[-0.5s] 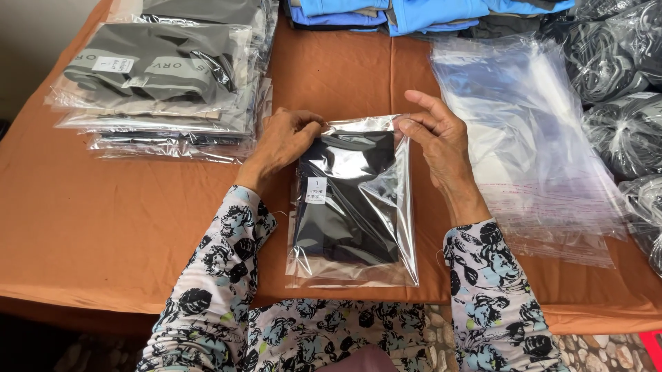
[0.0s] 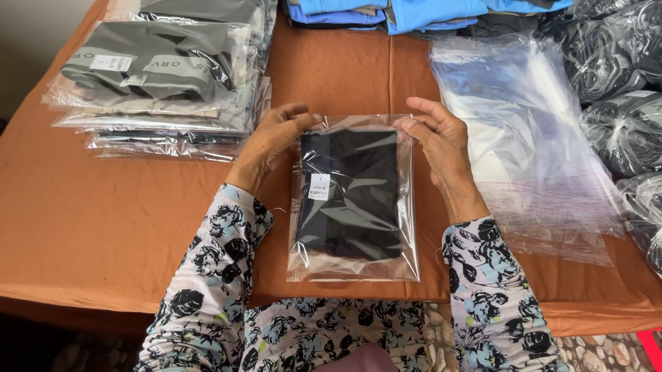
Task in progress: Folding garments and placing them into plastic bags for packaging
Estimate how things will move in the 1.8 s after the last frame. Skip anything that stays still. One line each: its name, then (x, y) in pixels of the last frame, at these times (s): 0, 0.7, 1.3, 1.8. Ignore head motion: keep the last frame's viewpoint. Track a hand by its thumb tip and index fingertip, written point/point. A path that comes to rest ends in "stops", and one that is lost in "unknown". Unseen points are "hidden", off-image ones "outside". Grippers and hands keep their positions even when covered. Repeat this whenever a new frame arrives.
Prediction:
black garment in clear plastic bag: (354, 197) (352, 193) (351, 193) (347, 185)
left hand: (325, 119)/(309, 110) (315, 120)/(312, 114) (315, 113)/(309, 101) (308, 104)/(302, 92)

